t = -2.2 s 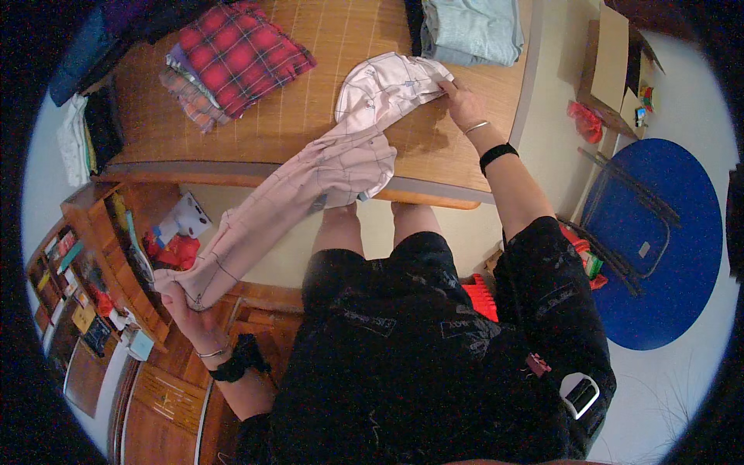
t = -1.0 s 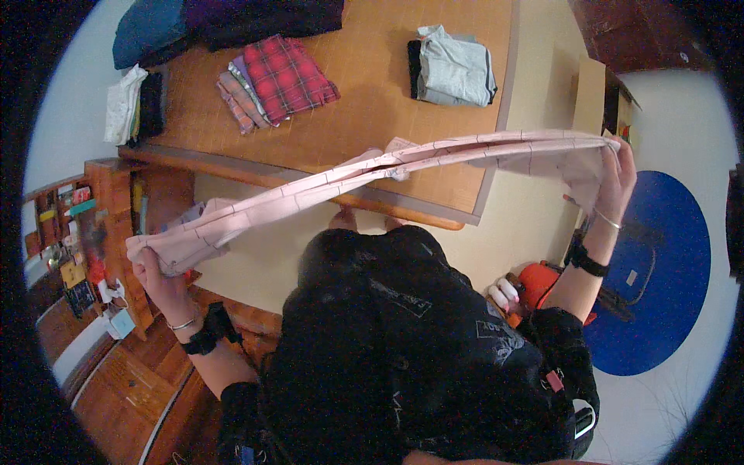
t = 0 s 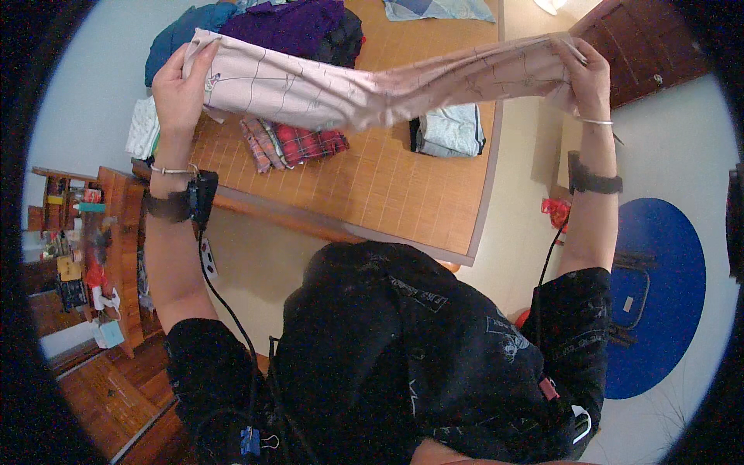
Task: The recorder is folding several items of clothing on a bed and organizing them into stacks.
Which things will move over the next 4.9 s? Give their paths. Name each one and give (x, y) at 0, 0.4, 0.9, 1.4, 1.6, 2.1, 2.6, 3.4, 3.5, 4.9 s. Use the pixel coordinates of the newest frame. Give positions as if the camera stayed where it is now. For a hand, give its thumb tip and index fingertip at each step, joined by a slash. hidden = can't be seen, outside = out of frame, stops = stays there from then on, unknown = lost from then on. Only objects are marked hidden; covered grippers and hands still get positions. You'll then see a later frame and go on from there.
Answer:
pink checked long-sleeve shirt: (372, 98) (369, 107) (365, 150) (359, 157) (360, 157) (360, 157) (361, 154) (360, 158) (359, 157) (372, 174)
left hand: (213, 43)/(211, 45) (287, 180)/(293, 169) (333, 237)/(337, 232) (340, 248)/(346, 240) (341, 248)/(345, 239) (339, 251)/(346, 241) (336, 235)/(342, 224) (328, 229)/(328, 219) (314, 227)/(315, 217) (325, 191)/(324, 187)
right hand: (554, 40)/(554, 41) (504, 156)/(509, 154) (486, 189)/(486, 180) (411, 87)/(404, 76) (400, 88)/(394, 78) (407, 127)/(402, 121) (339, 236)/(333, 222) (349, 221)/(342, 213) (355, 226)/(348, 218) (413, 206)/(411, 208)

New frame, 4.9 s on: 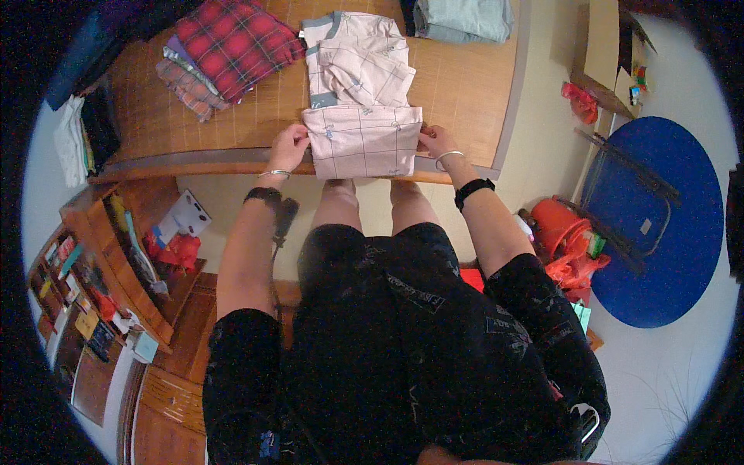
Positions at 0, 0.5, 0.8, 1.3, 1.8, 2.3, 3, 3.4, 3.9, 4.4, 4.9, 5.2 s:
pink checked long-sleeve shirt: (360, 99) (364, 100) (364, 102) (363, 101) (367, 102) (369, 107) (355, 70) (356, 82) (427, 27) outside (471, 12) (489, 16)
left hand: (307, 135)/(304, 129) (322, 154)/(314, 155) (319, 161)/(313, 162) (333, 170)/(321, 170) (330, 171)/(320, 156) (327, 190)/(328, 174) (292, 59)/(283, 59) (331, 97)/(326, 95) (385, 26)/(381, 19) (397, 45)/(385, 27) (278, 115)/(267, 106) (236, 80)/(217, 84)
right hand: (420, 129)/(417, 130) (406, 154)/(408, 154) (410, 160)/(413, 163) (401, 175)/(417, 173) (421, 167)/(425, 167) (428, 175)/(425, 164) (403, 44)/(411, 27) (390, 85)/(398, 79) (479, 55)/(483, 45) (467, 16)/outside (464, 17)/(480, 0) (494, 31)/(497, 18)

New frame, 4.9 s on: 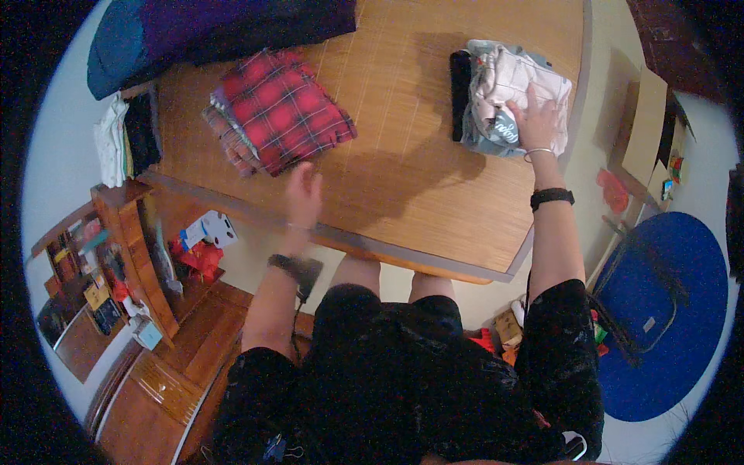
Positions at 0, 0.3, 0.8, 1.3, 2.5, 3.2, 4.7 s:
pink checked long-sleeve shirt: (521, 99) (535, 103) (511, 124) stops
red plaid shirt: (282, 112) (296, 104) (282, 131) (321, 168) (307, 180) (300, 184) (283, 342)
left hand: (317, 174)/(308, 162) (280, 126)/(261, 125) (286, 159)/(281, 153) (306, 202)/(300, 200) (258, 217)/(257, 218) (275, 223)/(270, 215) (289, 239)/(282, 230)
right hand: (513, 102)/(532, 86) (539, 120)/(544, 105) (458, 189)/(457, 180) (404, 208)/(407, 187) (370, 191)/(377, 168) (343, 219)/(341, 204) (348, 265)/(359, 247)

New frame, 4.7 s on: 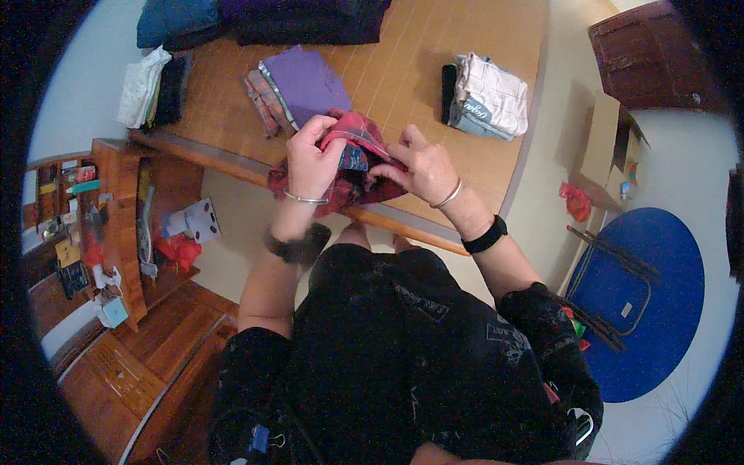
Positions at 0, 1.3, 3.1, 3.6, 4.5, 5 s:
red plaid shirt: (346, 160) (369, 52) (364, 224) (380, 198) (310, 229) (270, 195)

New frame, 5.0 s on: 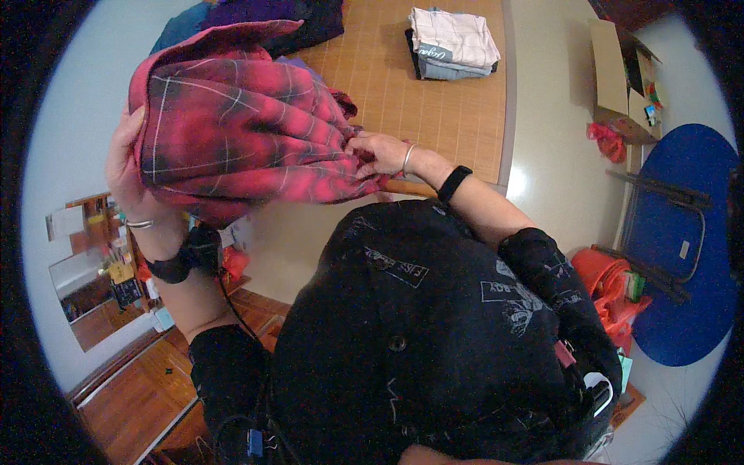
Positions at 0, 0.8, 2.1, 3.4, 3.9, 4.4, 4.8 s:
red plaid shirt: (244, 128) (254, 131) (264, 152) (263, 150) (263, 184) (276, 205) (277, 205)
left hand: (131, 123)/(153, 94) (121, 127)/(146, 99) (126, 165)/(146, 121) (127, 148)/(145, 121) (179, 220)/(118, 209) (169, 193)/(133, 176) (167, 191)/(147, 176)
right hand: (360, 172)/(345, 149) (375, 169)/(376, 160) (377, 105)/(379, 102) (413, 154)/(410, 141) (420, 142)/(414, 126) (443, 163)/(436, 156) (438, 142)/(434, 135)

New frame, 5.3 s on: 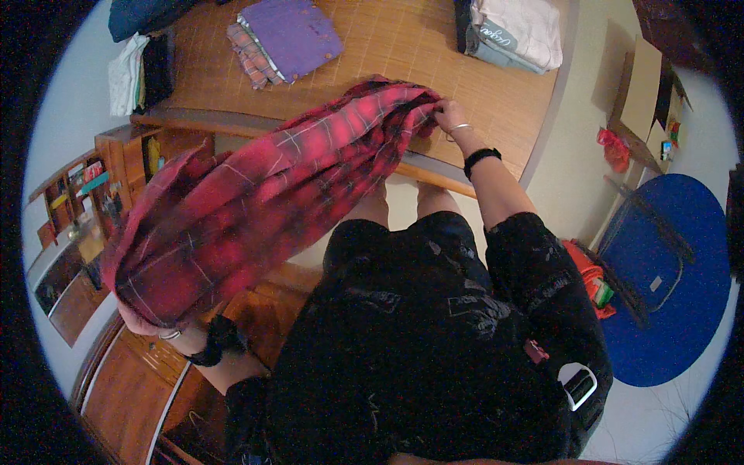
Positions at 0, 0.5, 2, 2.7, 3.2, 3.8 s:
red plaid shirt: (265, 198) (332, 116) (328, 105) outside (361, 112) (379, 137)
left hand: (142, 212)/(132, 194) (128, 158)/(126, 150) (101, 103)/(107, 88) outside (236, 171)/(232, 163) (310, 243)/(304, 237)
right hand: (437, 111)/(434, 106) (576, 118)/(570, 105) (653, 153)/(651, 139) (635, 46)/(634, 36) (555, 160)/(557, 148) (549, 170)/(543, 155)

